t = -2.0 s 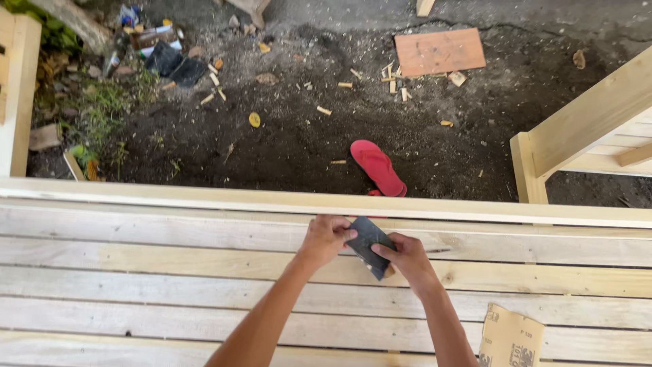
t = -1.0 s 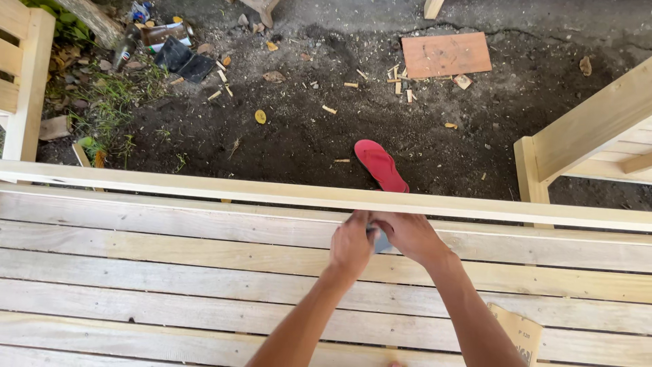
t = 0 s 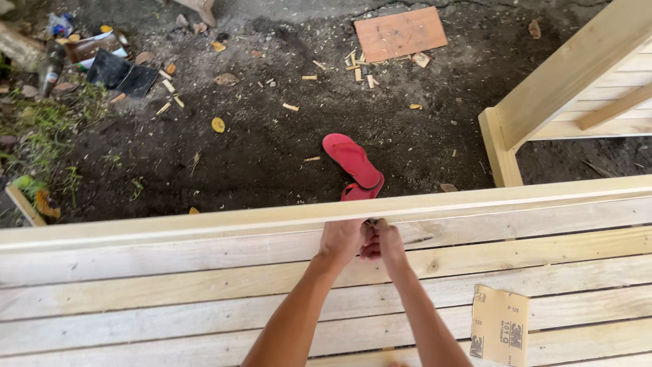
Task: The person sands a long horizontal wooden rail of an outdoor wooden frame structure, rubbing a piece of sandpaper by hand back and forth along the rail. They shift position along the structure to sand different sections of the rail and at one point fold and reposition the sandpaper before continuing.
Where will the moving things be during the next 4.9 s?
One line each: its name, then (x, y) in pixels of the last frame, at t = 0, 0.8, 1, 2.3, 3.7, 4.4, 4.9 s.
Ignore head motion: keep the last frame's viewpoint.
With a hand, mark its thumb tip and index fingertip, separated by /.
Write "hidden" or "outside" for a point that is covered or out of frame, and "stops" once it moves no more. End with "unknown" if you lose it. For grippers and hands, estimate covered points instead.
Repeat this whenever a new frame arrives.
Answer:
small dark gray sandpaper piece: (371, 226) (393, 237) (375, 239) (369, 217) (346, 233) (334, 212) (286, 232)
left hand: (361, 224)/(367, 215) (381, 234)/(376, 231) (372, 230)/(371, 226) (370, 229)/(371, 217) (345, 219)/(337, 210) (323, 187)/(317, 191) (270, 215)/(269, 204)
right hand: (380, 220)/(371, 240) (394, 239)/(382, 263) (384, 226)/(375, 248) (374, 217)/(369, 241) (364, 225)/(358, 237) (343, 202)/(344, 200) (290, 221)/(294, 213)

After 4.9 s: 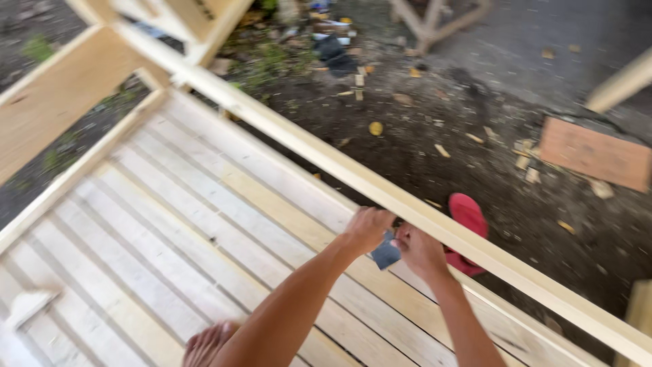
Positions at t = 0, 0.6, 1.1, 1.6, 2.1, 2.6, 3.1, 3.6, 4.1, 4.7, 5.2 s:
small dark gray sandpaper piece: (385, 251) (391, 246) (408, 236) (368, 242) (374, 247) (422, 267) (452, 287) (462, 295) (463, 286) (473, 293) (464, 292)
left hand: (383, 228)/(389, 219) (383, 231)/(391, 217) (393, 229)/(394, 223) (364, 233)/(370, 222) (377, 241)/(378, 232) (417, 251)/(421, 247) (432, 296)/(420, 286) (454, 276)/(457, 266) (443, 278)/(455, 271) (468, 290)/(471, 281) (440, 275)/(446, 269)
right hand: (395, 245)/(403, 241) (386, 237)/(398, 235) (412, 213)/(426, 202) unknown

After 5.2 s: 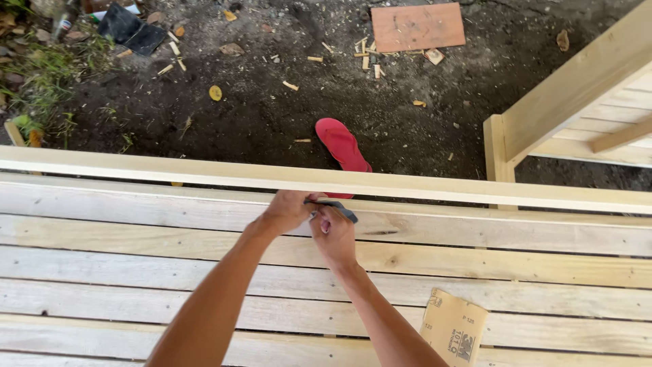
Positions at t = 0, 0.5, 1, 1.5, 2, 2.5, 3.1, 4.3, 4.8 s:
small dark gray sandpaper piece: (336, 208) (248, 185) (338, 201) (312, 187) (347, 196) (348, 201) (349, 197) (349, 193) (370, 225)
left hand: (314, 205)/(315, 197) (234, 158)/(240, 175) (325, 203)/(322, 193) (293, 178)/(291, 174) (339, 200)/(334, 188) (333, 197)/(334, 196) (341, 201)/(340, 208) (359, 200)/(357, 209) (368, 218)/(372, 224)
right hand: (315, 215)/(316, 215) (292, 208)/(291, 206) (324, 208)/(321, 212) (303, 194)/(303, 198) (337, 206)/(336, 210) (335, 207)/(333, 209) (361, 191)/(367, 182) (331, 160)/(345, 170) (348, 187)/(354, 187)

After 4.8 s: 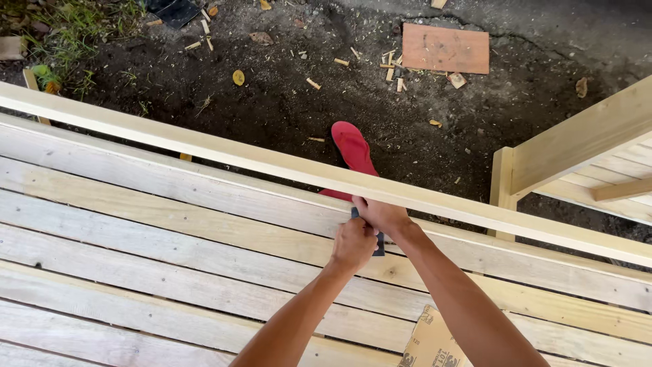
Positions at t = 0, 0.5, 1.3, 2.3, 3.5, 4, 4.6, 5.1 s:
small dark gray sandpaper piece: (372, 234) (378, 214) (387, 215) (388, 207) (378, 213) (365, 217) (363, 203) (355, 226)
left hand: (371, 227)/(374, 233) (378, 221)/(373, 229) (384, 215)/(388, 215) (415, 215)/(417, 211) (380, 236)/(376, 240) (373, 224)/(373, 230) (368, 210)/(371, 213) (358, 227)/(359, 236)
right hand: (357, 193)/(362, 194) (362, 168)/(374, 183) (372, 166)/(377, 175) (388, 159)/(397, 174) (362, 185)/(367, 182) (354, 188)/(362, 193) (358, 174)/(363, 176) (334, 188)/(345, 197)

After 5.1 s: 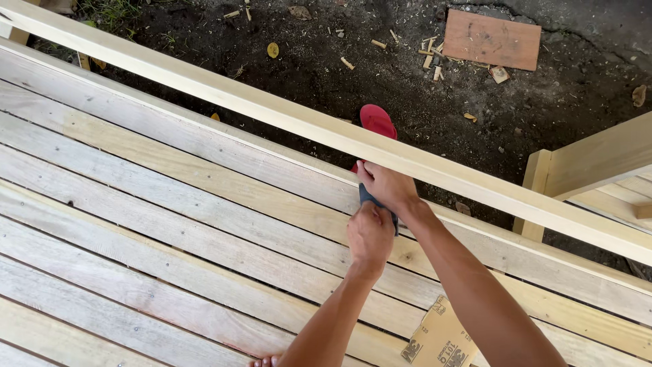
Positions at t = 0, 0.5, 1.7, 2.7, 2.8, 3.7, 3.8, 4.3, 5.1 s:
small dark gray sandpaper piece: (376, 207) (366, 169) (345, 184) (374, 205) (372, 202) (413, 228) (413, 225) (423, 211) (444, 321)
left hand: (379, 208)/(378, 217) (380, 177)/(383, 187) (348, 189)/(351, 200) (364, 203)/(369, 204) (364, 198)/(369, 200) (403, 222)/(407, 223) (401, 218)/(406, 221) (404, 206)/(407, 210) (454, 305)/(452, 292)
right hand: (358, 166)/(368, 177) (369, 146)/(375, 152) (335, 150)/(344, 156) (355, 162)/(360, 165) (355, 161)/(362, 161) (402, 181)/(407, 182) (403, 180)/(406, 183) (421, 168)/(424, 174) (479, 279)/(477, 280)

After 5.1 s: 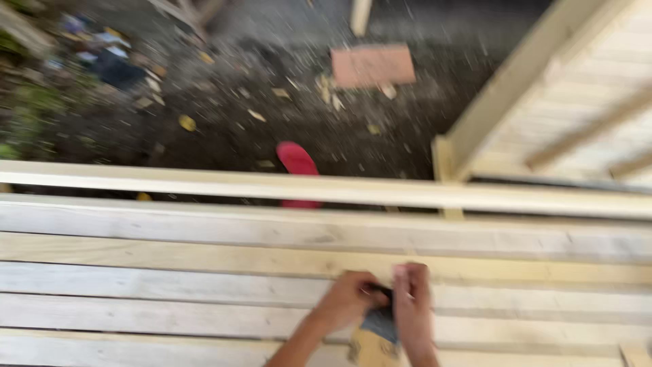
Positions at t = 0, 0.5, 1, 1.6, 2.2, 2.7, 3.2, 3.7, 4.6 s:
small dark gray sandpaper piece: (380, 314) (347, 243) (343, 233) (344, 232) (343, 238) (344, 232) (354, 233) (361, 247) (346, 218)
left hand: (386, 296)/(384, 285) (339, 236)/(333, 229) (348, 230)/(339, 223) (338, 224)/(336, 221) (335, 224)/(331, 220) (352, 239)/(351, 241) (347, 229)/(355, 233) (350, 247)/(352, 259) (352, 235)/(357, 240)
right hand: (393, 265)/(396, 267) (345, 257)/(349, 264) (336, 246)/(340, 250) (329, 238)/(336, 246) (349, 246)/(364, 245) (332, 219)/(342, 221) (318, 202)/(326, 207) (328, 214)/(336, 210) (316, 185)/(338, 197)

